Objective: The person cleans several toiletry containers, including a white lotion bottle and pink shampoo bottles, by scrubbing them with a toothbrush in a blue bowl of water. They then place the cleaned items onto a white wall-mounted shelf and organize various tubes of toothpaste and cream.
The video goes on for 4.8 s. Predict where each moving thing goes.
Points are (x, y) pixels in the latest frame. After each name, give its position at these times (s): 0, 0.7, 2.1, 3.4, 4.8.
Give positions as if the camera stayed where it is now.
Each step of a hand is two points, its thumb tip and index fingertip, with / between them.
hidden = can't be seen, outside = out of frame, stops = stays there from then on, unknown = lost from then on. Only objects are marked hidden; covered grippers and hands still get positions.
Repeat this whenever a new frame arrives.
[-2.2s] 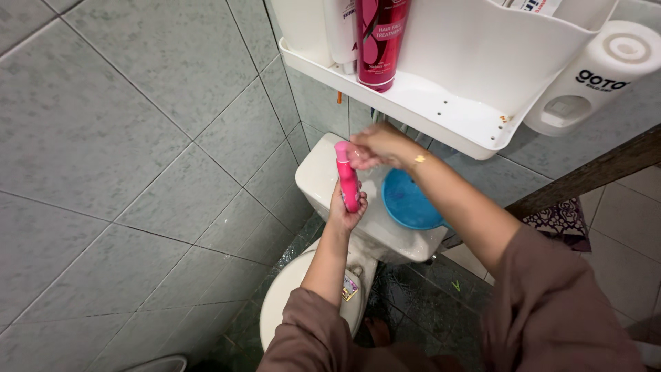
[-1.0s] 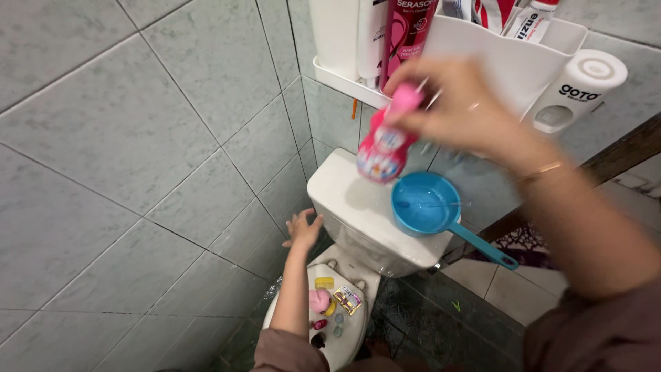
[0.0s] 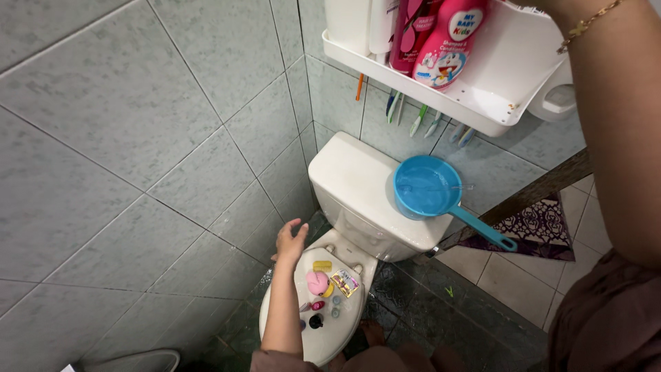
small dark red bottle: (317, 306) (317, 306) (324, 304) (377, 216) (373, 168)
left hand: (307, 226)/(299, 222) (285, 254)/(279, 246) (325, 313)/(324, 302) (377, 196)/(386, 195) (360, 155)/(377, 162)

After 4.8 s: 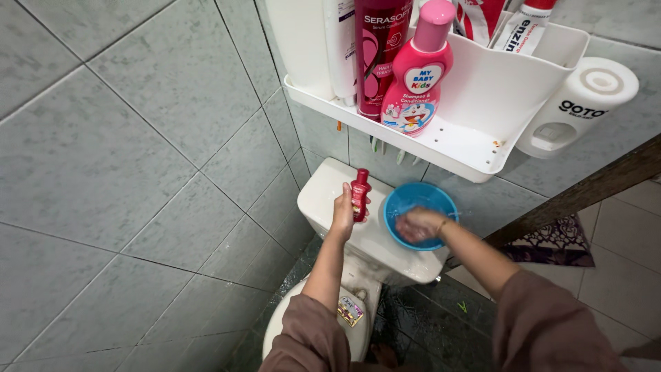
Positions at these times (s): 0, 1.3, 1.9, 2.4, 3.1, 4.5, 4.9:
small dark red bottle: (359, 196) (404, 209) (468, 88) (466, 117) (466, 117) (466, 117) (477, 92)
black spray bottle: hidden hidden hidden hidden (330, 356) (482, 76) (465, 86)
left hand: (345, 183)/(365, 188) (354, 217)/(341, 206) (353, 232)/(342, 223) (336, 259)/(337, 241) outside/(328, 354) (485, 134)/(451, 79) (470, 135)/(444, 90)
right hand: (396, 217)/(397, 226) (412, 210)/(413, 187) (476, 74)/(479, 43) (376, 203)/(367, 201) (401, 349)/(393, 340) (455, 103)/(507, 36) (517, 80)/(520, 33)

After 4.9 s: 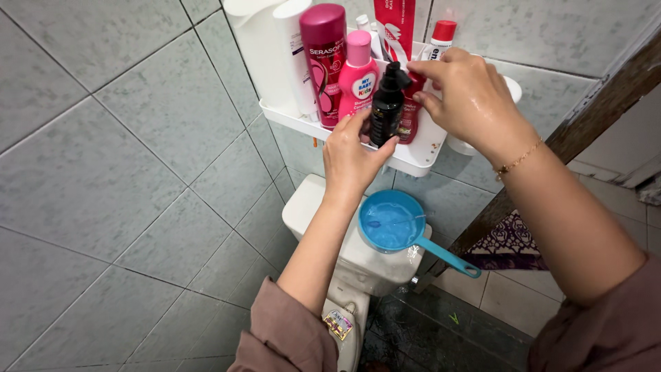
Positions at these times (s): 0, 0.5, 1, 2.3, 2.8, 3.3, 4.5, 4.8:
small dark red bottle: (409, 112) (421, 118) (422, 123) (376, 112) stops
black spray bottle: (386, 105) (386, 103) (390, 95) (389, 87) (399, 87) stops
left hand: (395, 141)/(372, 109) (391, 134)/(367, 107) (394, 130)/(380, 126) (364, 55)/(357, 18) (365, 50)/(356, 34) (370, 50)/(366, 24) outside outside
right hand: (419, 99)/(413, 67) (427, 103)/(431, 82) (424, 108)/(425, 82) (384, 77)/(386, 44) (390, 108)/(403, 95) (384, 130)/(393, 127) (344, 317)/(352, 314) (368, 342)/(377, 340)

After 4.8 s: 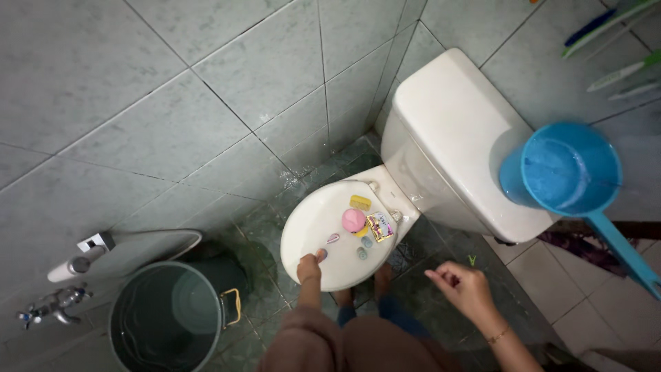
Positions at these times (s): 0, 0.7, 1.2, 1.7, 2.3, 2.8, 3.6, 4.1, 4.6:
orange face cleanser tube: (319, 255) (420, 248) (454, 267) outside outside hidden hidden hidden hidden
white and pink Marina tube: (333, 239) (335, 235) (317, 245) (334, 175) (632, 185) outside outside outside outside
left hand: (321, 252)/(317, 256) (345, 241)/(336, 224) (318, 239)/(320, 236) (323, 182)/(319, 170) outside outside outside outside (406, 178)/(403, 164)
right hand: (428, 273)/(438, 275) (411, 251)/(416, 238) (452, 268)/(451, 259) outside unknown

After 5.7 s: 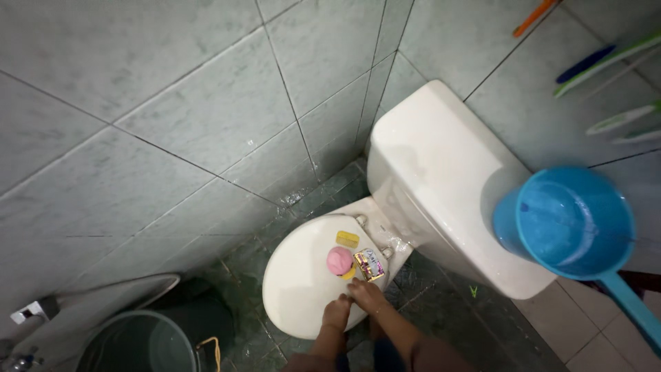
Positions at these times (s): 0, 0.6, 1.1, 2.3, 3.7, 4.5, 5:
small clear bottle with blue contents: hidden (578, 364) outside outside stops
small clear bottle with green contents: hidden (396, 293) outside hidden hidden (467, 153) (461, 154)
left hand: (346, 303)/(354, 299) (408, 319)/(410, 295) outside unknown
right hand: (349, 293)/(347, 285) outside unknown

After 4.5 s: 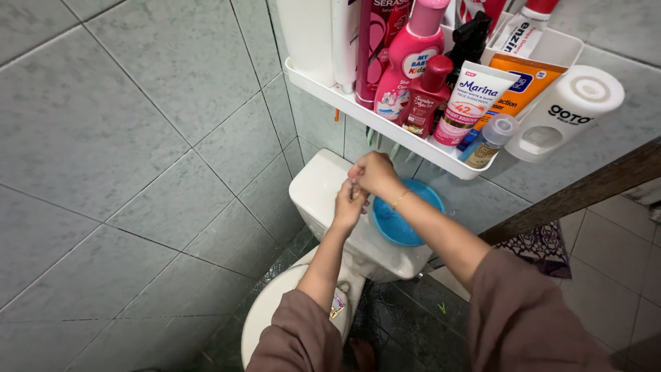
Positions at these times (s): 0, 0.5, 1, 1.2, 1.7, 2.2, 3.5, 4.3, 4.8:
small clear bottle with blue contents: (487, 143) (487, 143) (528, 139) (399, 214) (351, 208) (352, 193) (498, 136) (492, 141) (494, 147)
small clear bottle with green contents: (354, 187) (349, 189) (356, 199) (357, 203) (338, 211) (338, 187) (327, 194) (382, 223) (489, 127)
left hand: (365, 194)/(363, 184) (358, 194)/(349, 182) (365, 200)/(360, 192) (372, 219)/(370, 196) (363, 220)/(357, 208) (362, 200)/(357, 195) (336, 205)/(322, 196) (394, 237)/(355, 159) (490, 152)/(493, 85)
right hand: (350, 178)/(351, 175) (418, 203)/(419, 192) (515, 141)/(568, 112) (390, 219)/(398, 192) (393, 227)/(400, 224) (340, 182)/(343, 170) (499, 143)/(512, 106) (376, 238)/(369, 201) (503, 147)/(511, 117)

